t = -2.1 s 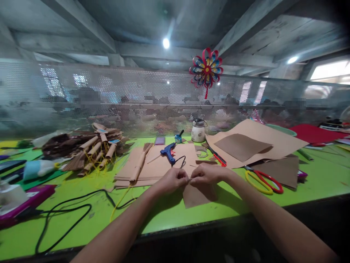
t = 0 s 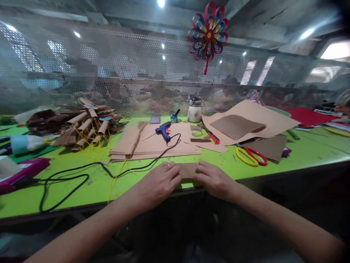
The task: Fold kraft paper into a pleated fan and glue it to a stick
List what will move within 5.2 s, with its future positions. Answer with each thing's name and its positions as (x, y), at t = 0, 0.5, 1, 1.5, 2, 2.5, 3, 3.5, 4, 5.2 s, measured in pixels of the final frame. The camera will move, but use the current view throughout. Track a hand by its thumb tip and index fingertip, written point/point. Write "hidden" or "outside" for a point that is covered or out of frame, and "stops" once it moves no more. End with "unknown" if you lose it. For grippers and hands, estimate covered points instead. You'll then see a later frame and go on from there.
left hand: (177, 181)/(179, 180) (183, 186)/(186, 187) (181, 181)/(183, 186) (181, 182)/(182, 186) (175, 181)/(175, 185) (176, 180)/(177, 183) (176, 182)/(181, 182) (177, 182)/(185, 184) (168, 185)/(181, 187) (179, 174)/(179, 178)
right hand: (200, 176)/(196, 181) (201, 182)/(194, 187) (200, 180)/(199, 184) (192, 181)/(192, 186) (199, 180)/(200, 182) (200, 177)/(200, 179) (200, 177)/(201, 180) (200, 179)/(191, 179) (207, 179)/(194, 184) (202, 172)/(196, 177)

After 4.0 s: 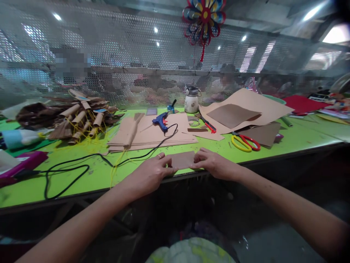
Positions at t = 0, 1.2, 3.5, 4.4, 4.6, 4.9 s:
small brown kraft paper sheet: (182, 160) (185, 159) (183, 170) (184, 170) (185, 172) (186, 173)
left hand: (166, 171)/(178, 172) (176, 160)/(176, 164) (170, 167)/(171, 171) (168, 170)/(169, 174) (177, 161)/(169, 167) (179, 164)/(173, 164)
right hand: (202, 164)/(190, 169) (197, 158)/(192, 162) (200, 164)/(197, 167) (208, 166)/(196, 166) (204, 166)/(196, 167) (205, 168)/(194, 164)

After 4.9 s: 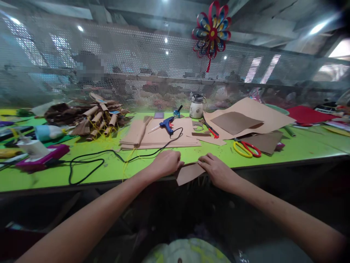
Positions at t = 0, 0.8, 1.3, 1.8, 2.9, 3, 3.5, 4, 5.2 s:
small brown kraft paper sheet: (189, 172) (188, 170) (188, 172) (185, 168) (187, 162) (187, 163) (184, 162) stops
left hand: (183, 163)/(177, 164) (180, 164)/(181, 164) (181, 165)/(178, 167) (180, 162)/(176, 163) (180, 168)/(182, 172) (180, 168)/(179, 172) (175, 167)/(176, 169) (175, 166)/(174, 168) (173, 167)/(171, 168)
right hand: (207, 169)/(197, 165) (192, 161)/(192, 164) (192, 163)/(194, 167) (194, 161)/(195, 164) (195, 168)/(191, 172) (194, 168)/(192, 172) (193, 167)/(193, 168) stops

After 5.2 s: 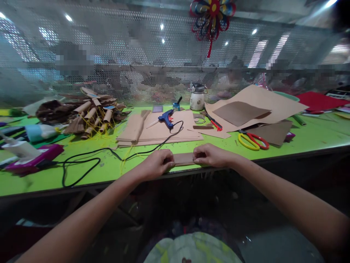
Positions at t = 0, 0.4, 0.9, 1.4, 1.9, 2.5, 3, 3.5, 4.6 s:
small brown kraft paper sheet: (184, 159) (184, 159) (186, 159) (185, 159) (184, 160) (184, 160) (187, 157) (186, 166) (184, 167)
left hand: (174, 164)/(172, 165) (174, 163)/(171, 166) (176, 162)/(180, 164) (169, 167)/(184, 167) (165, 169)/(176, 170) (167, 171)/(168, 175) (179, 161)/(181, 162) (178, 158)/(182, 161) (175, 160)/(175, 164)
right hand: (197, 162)/(197, 163) (198, 163)/(196, 163) (197, 162)/(191, 162) (200, 164)/(188, 166) (208, 164)/(194, 166) (198, 165)/(199, 168) (194, 158)/(193, 161) (194, 158)/(190, 159) (195, 161)/(195, 163)

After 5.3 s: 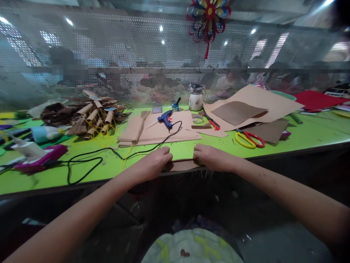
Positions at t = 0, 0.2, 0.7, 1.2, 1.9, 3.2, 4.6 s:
small brown kraft paper sheet: (183, 165) (184, 166) (183, 167) (184, 168) (186, 165) (179, 158) (177, 167)
left hand: (168, 162)/(168, 166) (168, 166)/(169, 169) (177, 157)/(171, 161) (181, 162)/(175, 166) (178, 159)/(178, 161) (176, 156)/(174, 158) (170, 165)/(165, 171)
right hand: (199, 159)/(197, 163) (199, 162)/(198, 165) (198, 168)/(197, 168) (202, 172)/(193, 161) (191, 157)/(188, 157) (181, 156)/(182, 158) (184, 160)/(186, 164)

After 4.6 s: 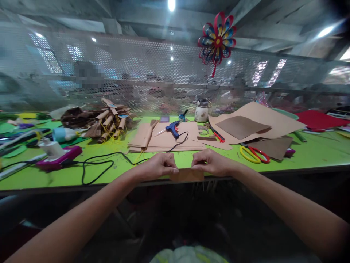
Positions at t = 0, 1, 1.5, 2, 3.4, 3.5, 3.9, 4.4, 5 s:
small brown kraft paper sheet: (186, 175) (187, 174) (187, 174) (183, 159) (187, 171) (188, 170) (187, 170) stops
left hand: (181, 172)/(174, 178) (182, 169)/(177, 174) (178, 170)/(172, 173) (173, 160)/(172, 164) (179, 171)/(181, 174) (180, 170)/(180, 174) (179, 171)/(177, 174) (176, 168)/(175, 172) (176, 169)/(174, 173)
right hand: (194, 169)/(195, 172) (189, 167)/(189, 170) (188, 169)/(192, 171) (193, 159)/(193, 163) (197, 172)/(196, 173) stops

